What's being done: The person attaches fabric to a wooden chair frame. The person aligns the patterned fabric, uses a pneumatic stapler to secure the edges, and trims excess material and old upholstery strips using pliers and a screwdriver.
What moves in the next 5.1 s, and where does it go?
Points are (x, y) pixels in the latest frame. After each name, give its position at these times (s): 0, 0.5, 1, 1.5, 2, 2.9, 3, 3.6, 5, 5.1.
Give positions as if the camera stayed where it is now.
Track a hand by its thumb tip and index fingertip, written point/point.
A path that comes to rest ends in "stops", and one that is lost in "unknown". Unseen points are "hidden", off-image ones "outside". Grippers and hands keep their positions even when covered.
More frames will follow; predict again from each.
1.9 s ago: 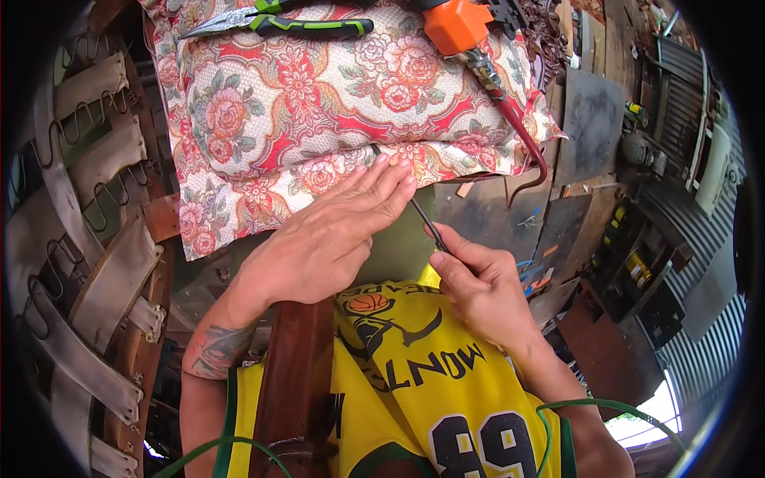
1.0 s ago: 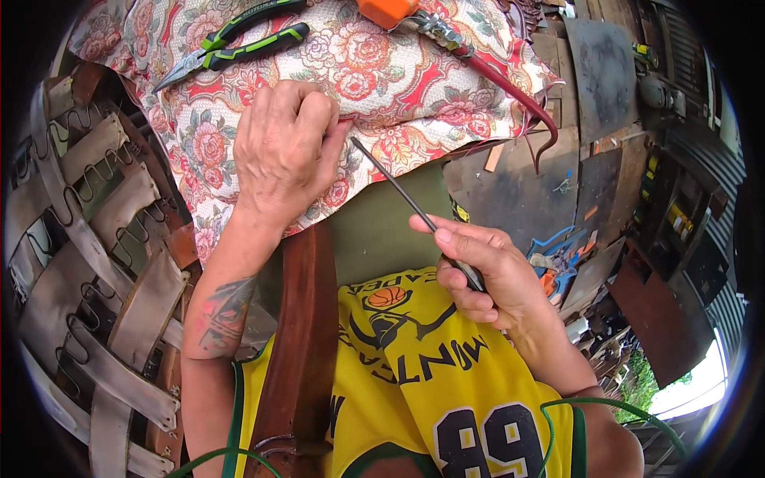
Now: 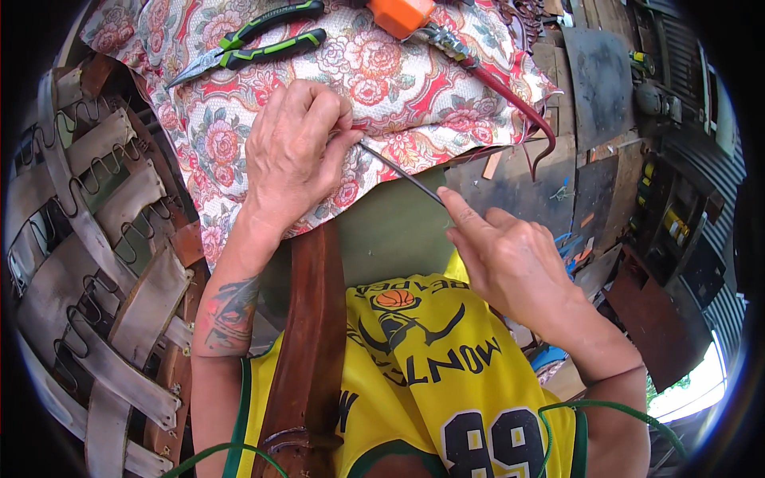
screwdriver with yellow and black handle: (430, 195) (221, 33) outside stops
green and black needle-nose pliers: (239, 51) (239, 51) (283, 61) (346, 81) (416, 233) (461, 233) (459, 231) (405, 221) (407, 214) (404, 212)
red and white floral fabric: (347, 84) (262, 94) (298, 141) (307, 118) (338, 97) (330, 78) (330, 78) (336, 85) stops
left hand: (352, 132)/(338, 119) (346, 156)/(347, 141) (211, 33)/(208, 2) (231, 34)/(210, 11) (340, 133)/(335, 69) (350, 184)/(358, 171) (350, 192)/(353, 178) (339, 137)/(335, 112) (333, 141)/(335, 114) (332, 141)/(334, 115)
right hand: (464, 241)/(452, 196) (287, 39)/(272, 16) (246, 71)/(248, 48) (371, 93)/(401, 109) (414, 240)/(402, 243) (463, 248)/(441, 249) (461, 246)/(439, 247) (412, 221)/(400, 239) (416, 187)/(411, 228) (412, 188)/(407, 230)

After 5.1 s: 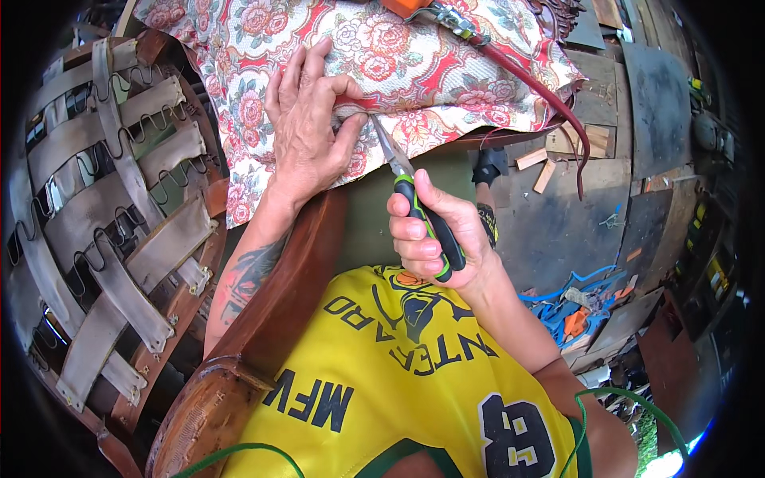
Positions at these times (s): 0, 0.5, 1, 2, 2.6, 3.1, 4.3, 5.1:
green and black needle-nose pliers: (409, 188) (411, 187) (421, 184) (422, 172) (409, 155) (416, 153) (438, 173) (524, 246)
red and white floral fabric: (359, 60) (360, 58) (357, 65) (352, 62) (355, 59) (345, 58) (347, 66) (340, 63)
left hand: (357, 116)/(357, 91) (358, 115)/(358, 89) (361, 117)/(357, 87) (363, 113)/(361, 87) (361, 108)/(359, 79) (360, 107)/(359, 78) (350, 121)/(364, 101) (356, 133)/(354, 125)
right hand: (426, 167)/(408, 205) (428, 173)/(404, 207) (413, 172)/(398, 208) (401, 192)/(418, 218) (426, 205)/(436, 199) (436, 195)/(451, 178) (426, 201)/(449, 216) (507, 278)/(512, 234)

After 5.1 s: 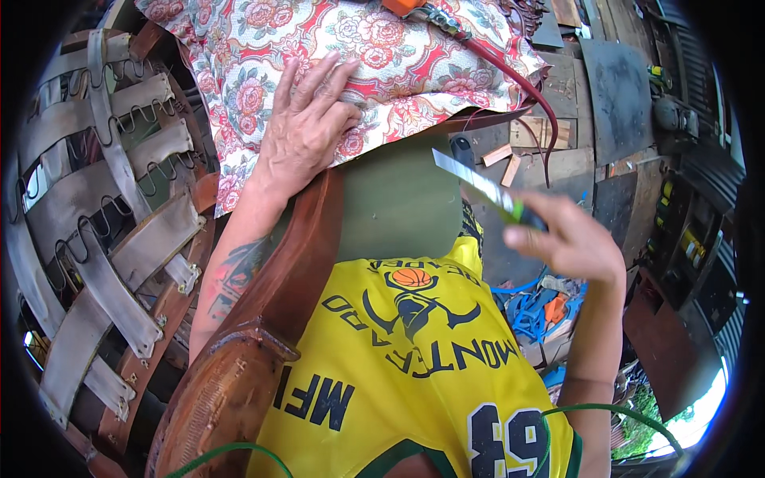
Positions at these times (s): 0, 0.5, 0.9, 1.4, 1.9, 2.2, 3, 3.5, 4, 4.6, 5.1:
green and black needle-nose pliers: (512, 209) (259, 13) (343, 7) stops
red and white floral fabric: (353, 48) (354, 78) (354, 78) (395, 56) (377, 66) (367, 68) (364, 85) (397, 62) (401, 57) (409, 57) (421, 61)
left hand: (350, 121)/(350, 112) (282, 265)/(283, 259) (426, 215)/(435, 191) (392, 144)/(392, 101) (392, 139)/(394, 93) (404, 140)/(396, 102) (411, 142)/(399, 101) (427, 137)/(418, 93) (428, 138)/(424, 94) (456, 132)/(451, 96) (438, 136)/(421, 94)
right hand: (503, 235)/(499, 201) (284, 28)/(289, 14) (445, 165)/(451, 152) (487, 136)/(478, 114) (552, 138)/(546, 123) (436, 75)/(408, 64) (428, 77)/(365, 57) (483, 69)/(447, 63) (498, 84)/(467, 76) (492, 97)/(449, 87) (528, 85)/(503, 86)

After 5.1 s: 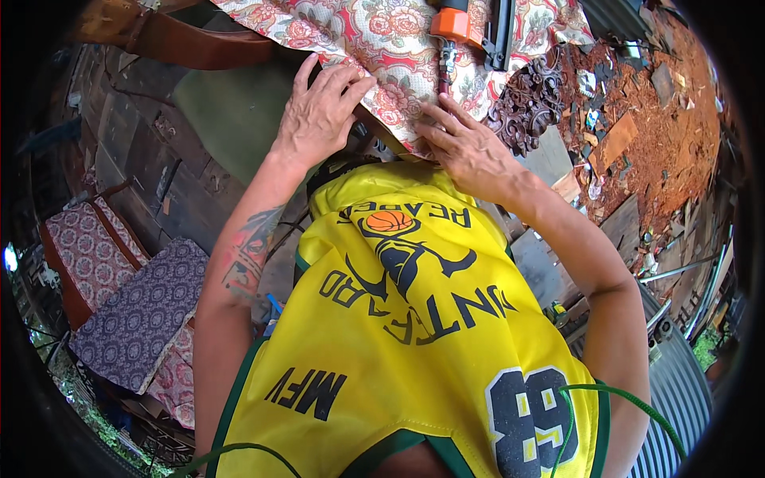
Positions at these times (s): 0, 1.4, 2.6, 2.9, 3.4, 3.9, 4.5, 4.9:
orange pneumatic stapler with red hose: (459, 17) (459, 17) (459, 17) (459, 17) (459, 17) outside outside outside
red and white floral fabric: (394, 42) (395, 32) (394, 33) (399, 35) (409, 29) (399, 22) (397, 26) (410, 26)
left hand: (349, 116)/(374, 76) (403, 141)/(408, 109) (372, 108)/(387, 78) (374, 134)/(381, 108) (374, 110)/(375, 79) (432, 144)/(411, 93) (433, 117)/(391, 75) (425, 161)/(416, 123)
right hand: (444, 157)/(428, 140) (404, 90)/(471, 57) (409, 102)/(464, 59) (416, 116)/(465, 61) (487, 128)/(487, 117) (463, 2)/outside outside outside

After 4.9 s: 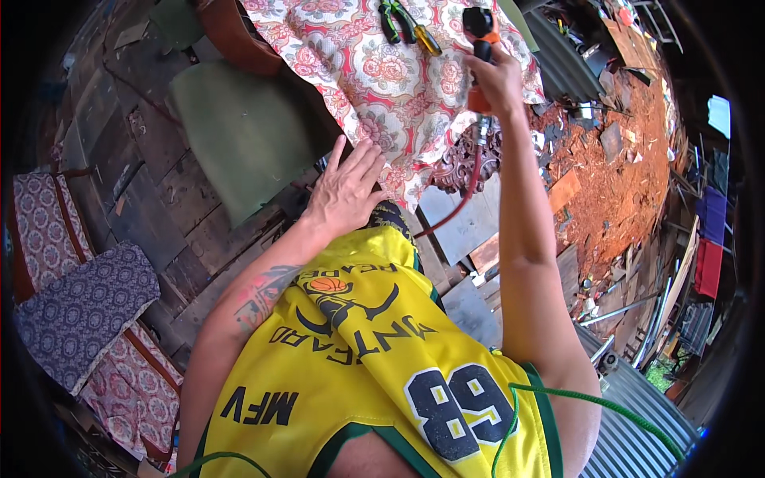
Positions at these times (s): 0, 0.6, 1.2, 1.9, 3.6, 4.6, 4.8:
orange pneumatic stapler with red hose: (483, 54) (465, 24) (464, 26) (476, 35) (464, 32) stops
red and white floral fabric: (392, 74) (401, 87) (400, 89) (406, 67) (378, 73) (375, 49) (374, 45)
left hand: (383, 192)/(380, 158) (344, 138)/(331, 103) (376, 173)/(365, 146) (396, 131)/(375, 92) (331, 96)/(321, 77) (331, 101)/(319, 76) (330, 102)/(314, 77)
right hand: (463, 57)/(475, 54) (471, 48)/(463, 17) (456, 54)/(454, 23) (505, 56)/(508, 46) (396, 57)/(378, 36) (358, 96)/(330, 82) (359, 95)/(334, 85)

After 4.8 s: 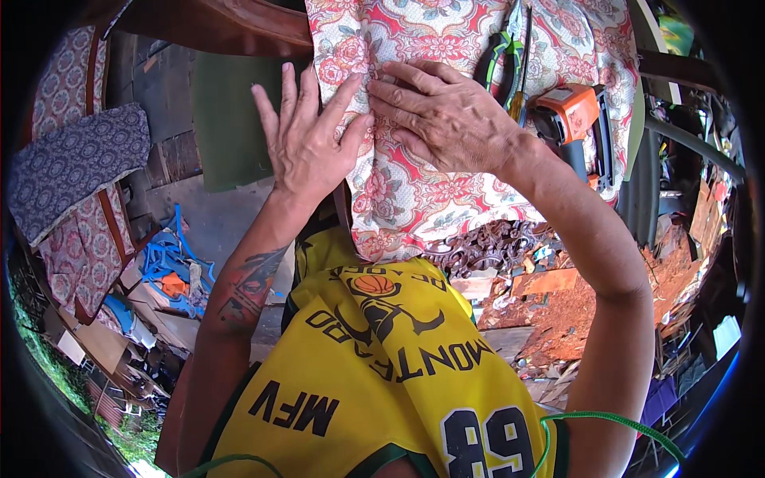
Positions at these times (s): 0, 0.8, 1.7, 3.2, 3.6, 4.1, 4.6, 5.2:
green and black needle-nose pliers: (507, 48) (507, 48) (507, 48) (507, 48) (507, 48) (507, 48) (507, 48) (518, 24)
red and white floral fabric: (460, 78) (463, 79) (463, 82) (458, 87) (464, 84) (469, 93) (461, 118) (460, 96)
left hand: (364, 116)/(361, 77) (346, 130)/(357, 102) (350, 150)/(360, 112) (304, 168)/(364, 121) (308, 165)/(361, 122) (316, 158)/(363, 120) (320, 158)/(374, 116) (319, 166)/(363, 120)
right hand: (398, 132)/(380, 99) (395, 132)/(380, 102) (391, 131)/(386, 106) (409, 112)/(391, 86) (387, 138)/(380, 110) (394, 130)/(381, 103) (551, 162)/(583, 119) (477, 50)/(516, 45)

